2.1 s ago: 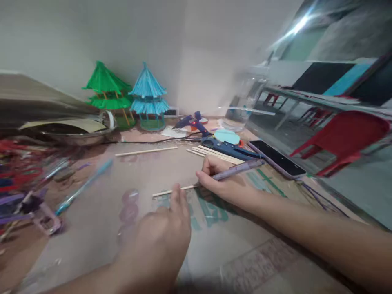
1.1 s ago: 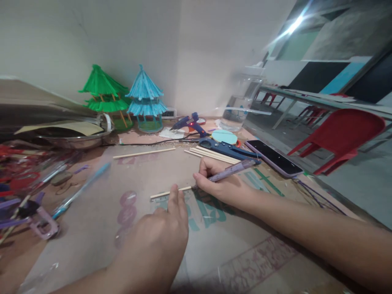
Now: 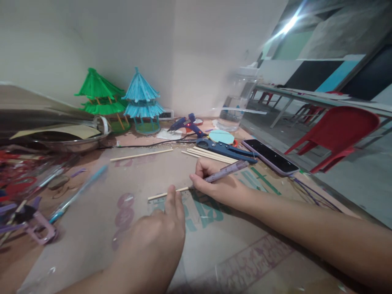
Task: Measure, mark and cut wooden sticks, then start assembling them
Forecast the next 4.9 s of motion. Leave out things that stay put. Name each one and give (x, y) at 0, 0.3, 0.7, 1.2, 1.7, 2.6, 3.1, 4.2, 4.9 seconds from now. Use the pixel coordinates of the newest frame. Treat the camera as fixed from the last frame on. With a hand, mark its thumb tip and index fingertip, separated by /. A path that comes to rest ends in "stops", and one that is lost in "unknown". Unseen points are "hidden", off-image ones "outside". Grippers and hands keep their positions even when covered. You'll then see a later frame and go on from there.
purple pen: (223, 172) (225, 171) (219, 187) (195, 178) (188, 160) (223, 171) (211, 190) (215, 202) (214, 202)
thin wooden stick: (176, 191) (176, 191) (177, 190) (165, 174) (144, 159) stops
thin wooden stick: hidden hidden hidden hidden hidden (196, 166) (179, 188) (180, 194) (180, 195)
left hand: (153, 226)/(178, 197) (153, 226)/(180, 199) (152, 230)/(178, 200) (157, 227)/(182, 198) (165, 226)/(183, 201) (162, 231)/(181, 201) (168, 229)/(185, 201) (172, 227)/(186, 202) (173, 227)/(185, 201)
right hand: (190, 178)/(201, 181) (190, 177)/(202, 181) (191, 186)/(189, 187) (175, 170)/(174, 174) (165, 153)/(164, 155) (205, 166)/(204, 171) (189, 185)/(190, 187) (189, 192)/(182, 196) (190, 193)/(181, 197)

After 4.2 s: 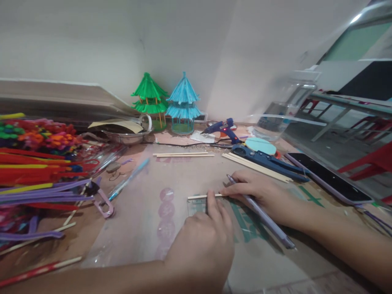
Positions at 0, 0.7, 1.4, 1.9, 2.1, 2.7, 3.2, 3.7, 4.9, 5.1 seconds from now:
purple pen: (260, 212) (260, 212) (262, 202) (261, 201) (263, 203) (262, 206) (262, 203) (283, 192) (277, 193) (277, 193)
left hand: (208, 226)/(221, 204) (208, 227)/(220, 203) (200, 224)/(217, 204) (201, 225)/(217, 205) (202, 225)/(217, 205) (212, 230)/(219, 204) (200, 230)/(216, 205) (196, 223)/(215, 202) stops
right hand: (229, 195)/(218, 197) (230, 196)/(218, 198) (232, 190)/(230, 198) (231, 189)/(231, 198) (231, 190)/(231, 199) (230, 192)/(230, 203) (230, 192)/(228, 197) (236, 184)/(243, 186) (232, 188)/(247, 191) (232, 187)/(246, 190)

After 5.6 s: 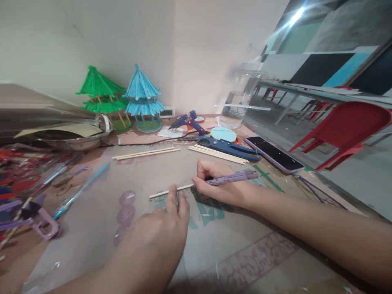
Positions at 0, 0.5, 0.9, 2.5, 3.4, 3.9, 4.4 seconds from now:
purple pen: (228, 179) (229, 178) (227, 178) (215, 187) (225, 155) (223, 163) (213, 184)
thin wooden stick: (178, 189) (178, 189) (178, 189) (180, 182) (145, 162) stops
thin wooden stick: hidden hidden hidden hidden hidden (213, 156) (193, 175)
right hand: (192, 181)/(203, 183) (192, 178)/(203, 181) (192, 178)/(203, 181) (190, 179)/(191, 182) (202, 147)/(201, 152) (211, 160)/(209, 160) (194, 174)/(193, 176)

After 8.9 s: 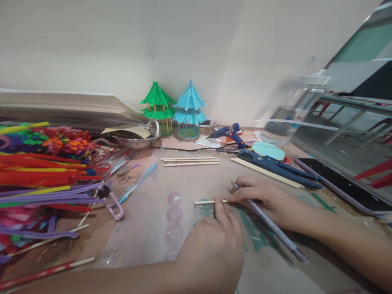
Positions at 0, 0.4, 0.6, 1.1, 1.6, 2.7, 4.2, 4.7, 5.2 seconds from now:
purple pen: (268, 222) (268, 222) (267, 222) (268, 223) (268, 222) (267, 220) (285, 196) (286, 192) (284, 195)
left hand: (219, 239)/(229, 210) (215, 237)/(229, 207) (214, 240)/(228, 209) (222, 236)/(229, 208) (217, 235)/(229, 209) (215, 232)/(228, 210) (207, 227)/(223, 206) (207, 225)/(222, 206) (200, 227)/(222, 206)
right hand: (235, 201)/(225, 205) (235, 201)/(225, 205) (236, 201)/(225, 204) (236, 203)/(225, 206) (235, 201)/(225, 204) (235, 200)/(225, 204) (239, 191)/(253, 197) (241, 189)/(255, 195) (237, 191)/(255, 195)

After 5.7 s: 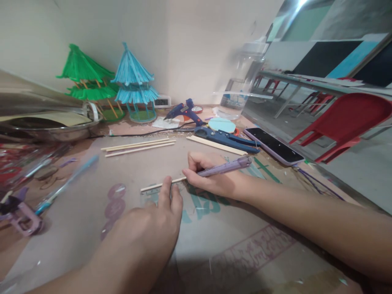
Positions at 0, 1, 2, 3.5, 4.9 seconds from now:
purple pen: (220, 169) (221, 169) (221, 168) (174, 150) (207, 179)
thin wooden stick: (172, 182) (172, 182) (172, 182) (147, 148) (146, 153)
left hand: (145, 222)/(176, 191) (147, 219)/(174, 190) (148, 219)/(174, 190) (148, 217)/(176, 189) (154, 221)/(179, 193)
right hand: (182, 173)/(197, 175) (182, 170)/(196, 173) (182, 173)/(196, 175) (156, 139)/(158, 143) (184, 168)/(185, 172)

